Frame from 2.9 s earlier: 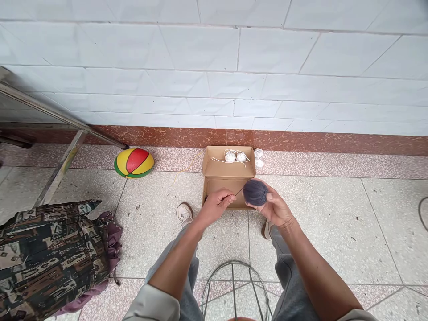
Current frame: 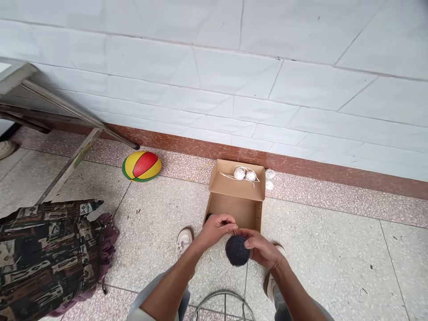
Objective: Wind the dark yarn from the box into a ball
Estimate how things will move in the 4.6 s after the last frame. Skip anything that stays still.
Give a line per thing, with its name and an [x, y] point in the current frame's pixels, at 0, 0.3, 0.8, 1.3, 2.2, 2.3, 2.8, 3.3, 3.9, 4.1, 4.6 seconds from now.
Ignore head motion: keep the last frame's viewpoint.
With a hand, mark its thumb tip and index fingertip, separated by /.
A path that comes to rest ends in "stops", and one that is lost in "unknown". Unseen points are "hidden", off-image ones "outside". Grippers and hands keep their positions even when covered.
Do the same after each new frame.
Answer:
large dark yarn ball: [237, 250] [236, 221] [262, 196] hidden hidden hidden hidden hidden hidden hidden hidden
left hand: [239, 226]/[233, 230] [238, 201]/[233, 210] [269, 221]/[272, 233] unknown
right hand: [243, 245]/[235, 239] [241, 218]/[233, 215] [260, 205]/[264, 188] unknown

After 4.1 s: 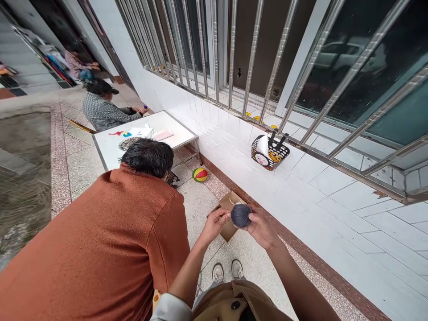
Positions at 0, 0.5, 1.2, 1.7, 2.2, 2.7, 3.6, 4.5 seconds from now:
large dark yarn ball: [241, 216] [241, 218] [259, 217] [253, 237] [257, 215] [259, 222] [257, 222] [247, 232]
left hand: [233, 213]/[231, 220] [237, 220]/[235, 227] [253, 235]/[249, 243] [246, 222]/[244, 228] [253, 231]/[252, 239] [250, 223]/[248, 230] [246, 222]/[243, 229] [242, 219]/[240, 226]
right hand: [247, 214]/[242, 209] [242, 227]/[238, 210] [257, 221]/[264, 213] [259, 241]/[251, 227] [254, 221]/[262, 211] [264, 226]/[260, 215] [263, 226]/[253, 213] [252, 234]/[245, 224]

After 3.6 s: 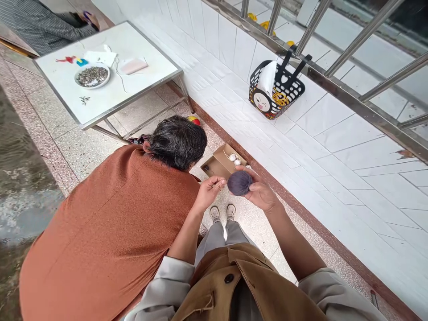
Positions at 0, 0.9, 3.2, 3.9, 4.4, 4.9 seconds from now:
large dark yarn ball: [239, 183] [228, 191] hidden hidden hidden [181, 179]
right hand: [246, 187]/[237, 172] [232, 194]/[227, 182] unknown

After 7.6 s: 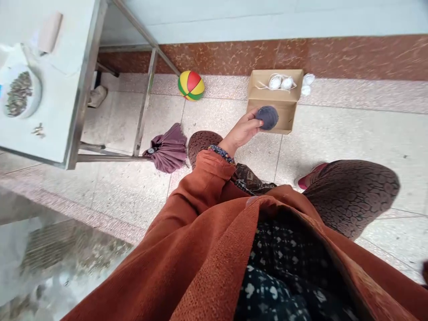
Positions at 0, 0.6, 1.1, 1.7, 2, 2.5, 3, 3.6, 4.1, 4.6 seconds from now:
large dark yarn ball: [266, 118] [266, 74] [287, 65] [290, 84] [293, 65] [274, 78] [274, 54] [295, 79] [272, 66] [301, 74]
left hand: [265, 120]/[268, 105] [271, 77]/[270, 64] [286, 72]/[291, 52] [289, 97]/[295, 68] [292, 77]/[296, 52] [278, 85]/[279, 69] [277, 58]/[278, 49] [292, 86]/[302, 52] [279, 71]/[277, 56] [297, 83]/[308, 47]

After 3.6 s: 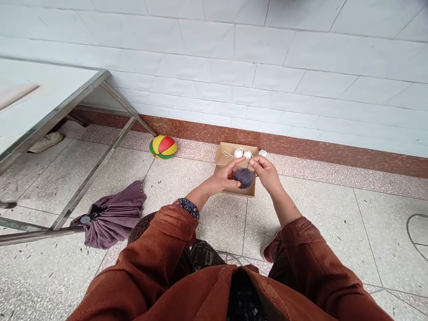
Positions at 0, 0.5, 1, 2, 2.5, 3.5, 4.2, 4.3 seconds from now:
large dark yarn ball: [243, 178] [228, 162] [246, 178] [242, 171] [236, 170] [230, 164] stops
left hand: [241, 186]/[247, 159] [233, 167]/[231, 155] [243, 187]/[250, 159] [243, 181]/[246, 159] [241, 176]/[241, 162] [235, 169]/[230, 157] stops
right hand: [250, 161]/[249, 165] [234, 180]/[236, 186] [249, 161]/[247, 166] [249, 163]/[248, 170] [243, 177]/[242, 182] [239, 184]/[241, 188] [236, 177]/[236, 182] [234, 181]/[235, 186]

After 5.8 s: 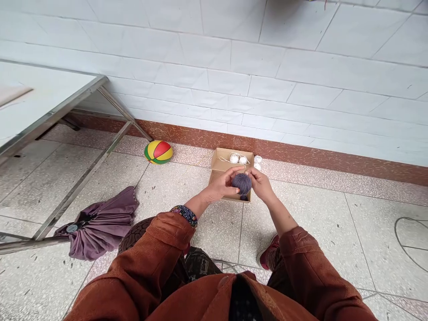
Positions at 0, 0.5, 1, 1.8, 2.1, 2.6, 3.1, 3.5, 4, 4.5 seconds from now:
large dark yarn ball: [241, 184] [226, 170] [238, 180] [243, 188] [226, 169] [236, 184] [222, 170] [238, 187] [227, 173] [227, 175]
left hand: [240, 192]/[245, 169] [230, 174]/[229, 165] [237, 187]/[243, 168] [241, 199]/[245, 171] [230, 176]/[228, 165] [237, 193]/[241, 175] [227, 175]/[225, 164] [239, 193]/[244, 174] [225, 175]/[229, 165] [232, 180]/[228, 170]
right hand: [246, 173]/[245, 178] [234, 189]/[237, 195] [243, 173]/[244, 179] [249, 170]/[250, 176] [234, 183]/[235, 189] [248, 170]/[245, 176] [226, 192]/[228, 197] [242, 174]/[241, 178] [237, 179]/[237, 184] [236, 186]/[235, 189]

